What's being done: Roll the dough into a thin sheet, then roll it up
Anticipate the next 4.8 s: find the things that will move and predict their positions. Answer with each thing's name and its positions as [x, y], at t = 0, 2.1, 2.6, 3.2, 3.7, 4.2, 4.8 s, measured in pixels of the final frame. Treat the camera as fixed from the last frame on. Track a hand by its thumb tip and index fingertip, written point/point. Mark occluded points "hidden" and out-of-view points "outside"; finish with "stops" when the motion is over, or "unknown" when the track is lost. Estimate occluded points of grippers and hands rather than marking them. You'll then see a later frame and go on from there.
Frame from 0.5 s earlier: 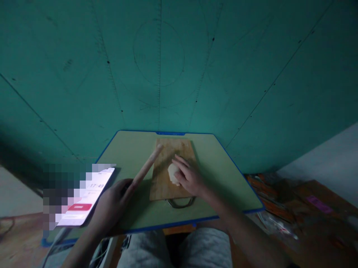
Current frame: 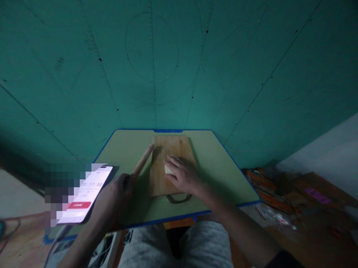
wooden rolling pin: [140, 167] [146, 175] stops
lump of pale dough: [171, 170] [178, 190] stops
right hand: [165, 175]/[162, 161] [199, 220]/[192, 210] [254, 207]/[225, 198] [233, 219]/[219, 177] [232, 172]/[210, 169] [217, 183]/[209, 174] [187, 167]/[187, 160]

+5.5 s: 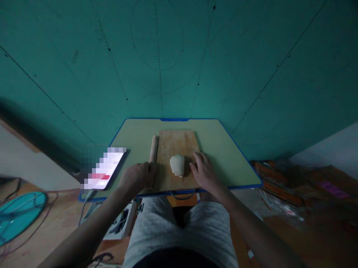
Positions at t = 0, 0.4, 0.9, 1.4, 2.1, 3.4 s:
wooden rolling pin: [152, 161] [153, 161] [174, 149] [174, 160] [175, 157] [173, 152]
lump of pale dough: [177, 165] [177, 165] [177, 165] [179, 161] [178, 156] [178, 157]
left hand: [152, 166]/[148, 173] [153, 168]/[147, 175] [154, 158]/[150, 161] [168, 159]/[162, 163] [168, 158]/[164, 151] [165, 139]/[162, 137]
right hand: [191, 163]/[192, 153] [194, 162]/[194, 152] [205, 136]/[202, 131] [190, 152]/[185, 151] [190, 154]/[187, 146] [186, 142]/[184, 135]

